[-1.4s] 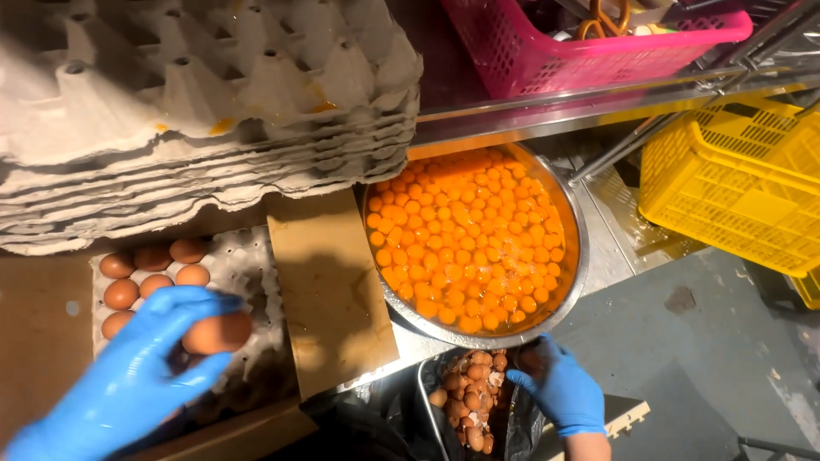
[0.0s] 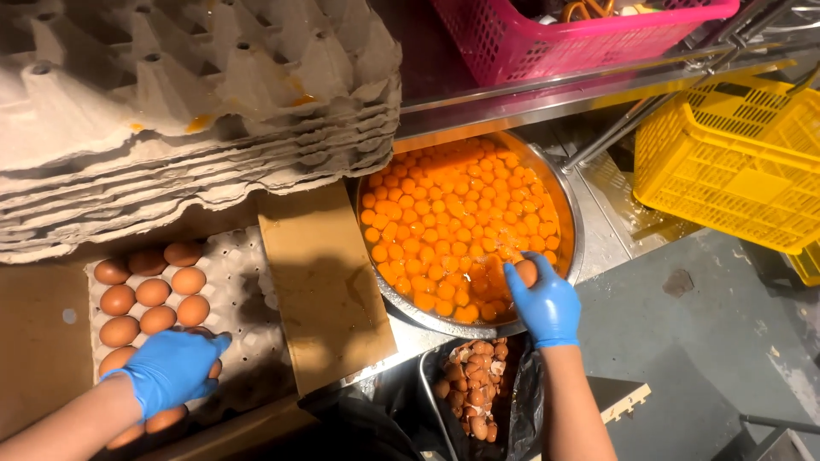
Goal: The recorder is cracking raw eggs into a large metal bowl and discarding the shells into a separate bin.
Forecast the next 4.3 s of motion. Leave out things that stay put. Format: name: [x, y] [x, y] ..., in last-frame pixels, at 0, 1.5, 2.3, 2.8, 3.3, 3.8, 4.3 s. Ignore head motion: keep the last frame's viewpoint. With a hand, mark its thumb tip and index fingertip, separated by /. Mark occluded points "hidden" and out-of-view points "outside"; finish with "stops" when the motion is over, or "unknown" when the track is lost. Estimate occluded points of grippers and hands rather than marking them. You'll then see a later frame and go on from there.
brown egg: [211, 368] [520, 280] hidden hidden hidden hidden hidden
brown egg: [200, 334] hidden [507, 317] [505, 269] hidden hidden hidden
brown egg: [193, 310] [193, 310] hidden hidden [297, 312] [509, 316] [482, 261]
left hand: [205, 369]/[219, 350] [206, 336]/[207, 327] [294, 300]/[285, 263] [198, 311]/[190, 312] [302, 344]/[308, 287] [224, 280]/[216, 271] [185, 269]/[188, 267]
right hand: [508, 270]/[528, 260] [503, 279]/[524, 274] [493, 309]/[510, 300] [492, 266]/[511, 264] [491, 336]/[518, 286] [489, 313]/[508, 296] [464, 261]/[486, 246]

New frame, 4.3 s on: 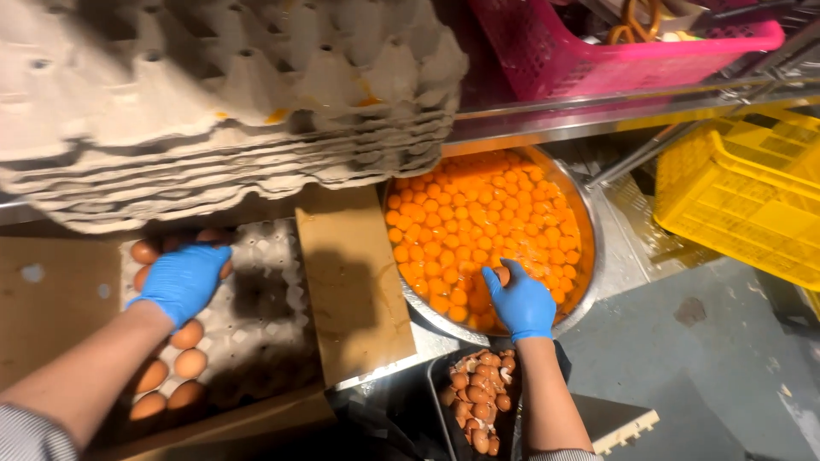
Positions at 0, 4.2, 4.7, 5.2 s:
brown egg: [213, 237] [477, 320] [517, 308] [529, 378]
right hand: [485, 273]/[507, 260] [475, 328]/[486, 322] [502, 304]/[523, 295] [533, 381]/[571, 356]

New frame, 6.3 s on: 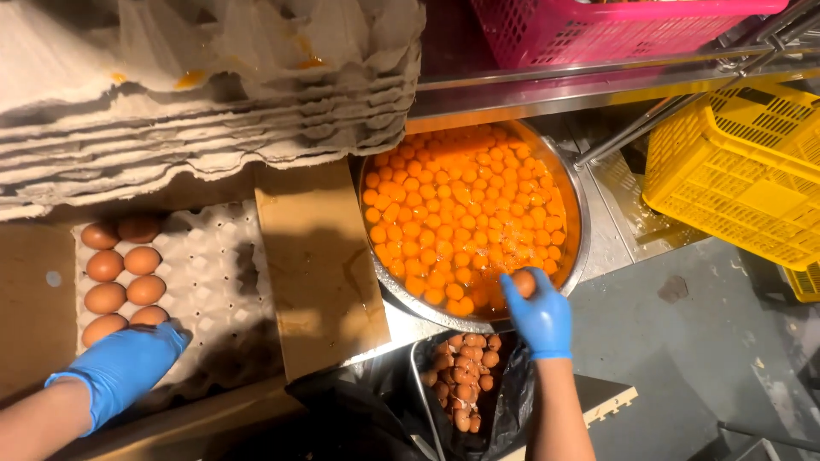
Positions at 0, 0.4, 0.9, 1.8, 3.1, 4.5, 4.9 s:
brown egg: hidden [175, 356] [160, 352] [472, 311] hidden hidden hidden
brown egg: [149, 318] [149, 318] [149, 318] [149, 318] [221, 293] hidden hidden
brown egg: [104, 330] [104, 330] [104, 330] [104, 330] hidden [205, 299] [497, 299]
left hand: [175, 346]/[165, 355] [170, 365]/[173, 362] [152, 366]/[166, 351] [345, 326]/[345, 283] [235, 329]/[237, 288] [217, 328]/[213, 285] [325, 322]/[312, 268]
right hand: [506, 281]/[525, 276] [528, 316]/[547, 299] [562, 300]/[559, 290] [456, 305]/[464, 290] [515, 374]/[534, 337] [509, 348]/[538, 313] [470, 301]/[491, 280]

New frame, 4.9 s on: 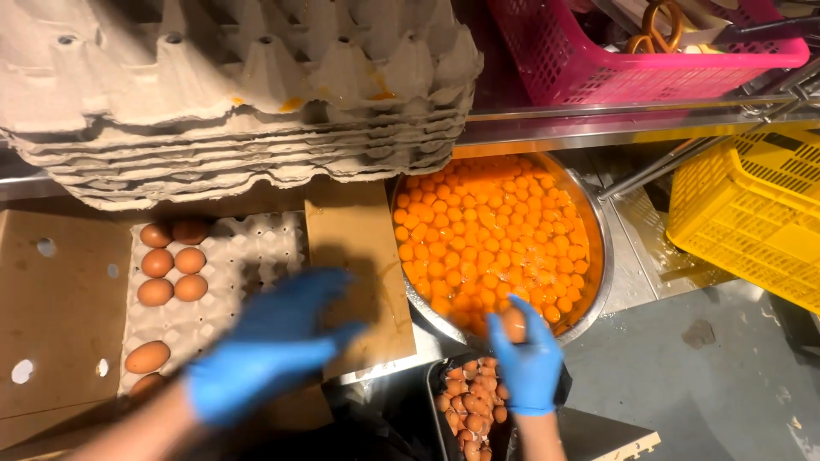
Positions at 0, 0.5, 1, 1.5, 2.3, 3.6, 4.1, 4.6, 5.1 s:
brown egg: [514, 323] [526, 301] [559, 358] hidden hidden hidden hidden hidden hidden
brown egg: [147, 357] [178, 326] [204, 298] [512, 325] [585, 320] hidden hidden hidden hidden
brown egg: [191, 287] [191, 287] [191, 287] [191, 287] [210, 267] [521, 297] [527, 388] hidden hidden
brown egg: [190, 260] [190, 260] [190, 260] [190, 260] hidden [202, 255] [332, 294] [523, 333] [550, 310]
left hand: [355, 330]/[345, 281] [165, 361]/[161, 342] [213, 321]/[224, 278] [327, 296]/[325, 247] [216, 284]/[219, 260] [196, 257]/[199, 252] [314, 326]/[335, 275] [254, 238]/[264, 221] [199, 227]/[199, 223]
right hand: [488, 323]/[508, 304] [508, 298]/[535, 289] [542, 357]/[578, 326] [493, 321]/[509, 306] [565, 312]/[580, 311] [506, 292]/[527, 287] [522, 363]/[555, 327] [508, 326]/[524, 315] [528, 304]/[546, 307]

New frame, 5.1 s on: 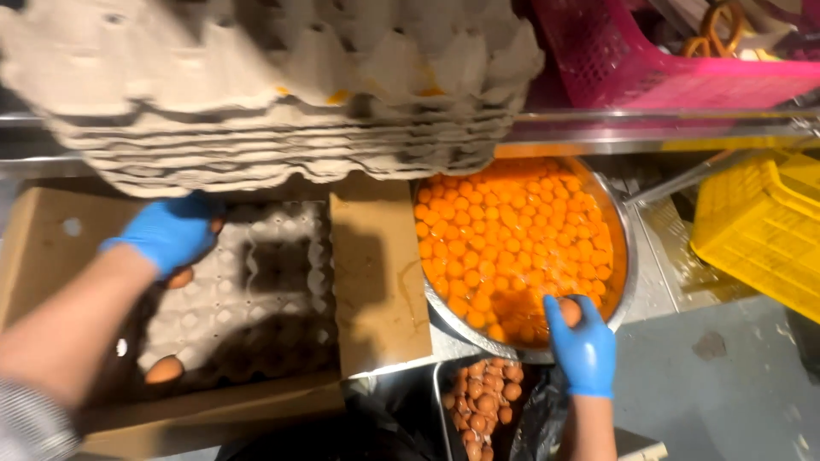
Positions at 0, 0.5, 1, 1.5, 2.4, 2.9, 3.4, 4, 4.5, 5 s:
brown egg: [214, 225] [467, 331] [551, 309] [545, 269] hidden hidden hidden hidden hidden hidden
brown egg: [190, 220] [190, 220] hidden hidden [499, 309] [546, 293] [574, 378] hidden hidden hidden
brown egg: [195, 241] [195, 241] [195, 241] [195, 241] [195, 241] [217, 249] [233, 255] [376, 277] [370, 273] [431, 285]
left hand: [217, 220]/[217, 216] [451, 344]/[465, 301] [208, 217]/[194, 227] [202, 225]/[198, 242] [441, 326]/[443, 273] [181, 274]/[187, 260] [233, 278]/[246, 254] [362, 322]/[380, 276] [362, 324]/[380, 273] [433, 337]/[446, 292]
right hand: [545, 304]/[563, 307] [451, 345]/[480, 305] [534, 307]/[556, 298] [531, 268]/[551, 261] [484, 313]/[504, 285] [530, 291]/[551, 285] [567, 376]/[591, 353] [489, 256]/[489, 249] [548, 251]/[552, 248] [559, 358]/[572, 339]

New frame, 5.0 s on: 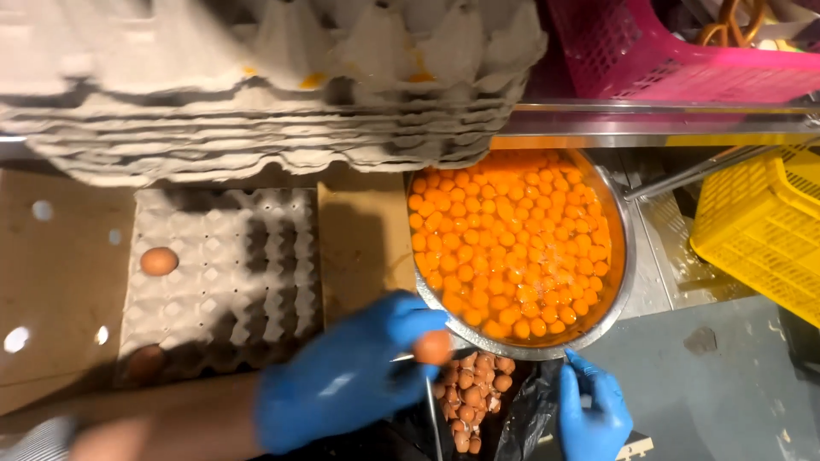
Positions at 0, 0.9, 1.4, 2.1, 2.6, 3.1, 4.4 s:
brown egg: [433, 346] [544, 292] [551, 381] hidden hidden hidden hidden
brown egg: [159, 261] [210, 274] [243, 282] [561, 345] [616, 340] hidden hidden
brown egg: [146, 362] [146, 362] [146, 362] [146, 362] [279, 367] [437, 373] [563, 305]
gray pulp egg tray: [223, 282] [223, 282] [223, 282] [223, 282] [223, 282] [223, 282] [163, 269]
left hand: [425, 367]/[444, 319] [169, 242]/[175, 237] [247, 309]/[251, 273] [205, 323]/[190, 312] [156, 355]/[165, 339] [441, 391]/[451, 332] [217, 310]/[253, 268]
right hand: [553, 376]/[568, 358] [525, 288]/[547, 283] [539, 385]/[574, 351] [539, 337]/[563, 327] [587, 326]/[611, 321] [440, 375]/[462, 327] [547, 297]/[569, 296]

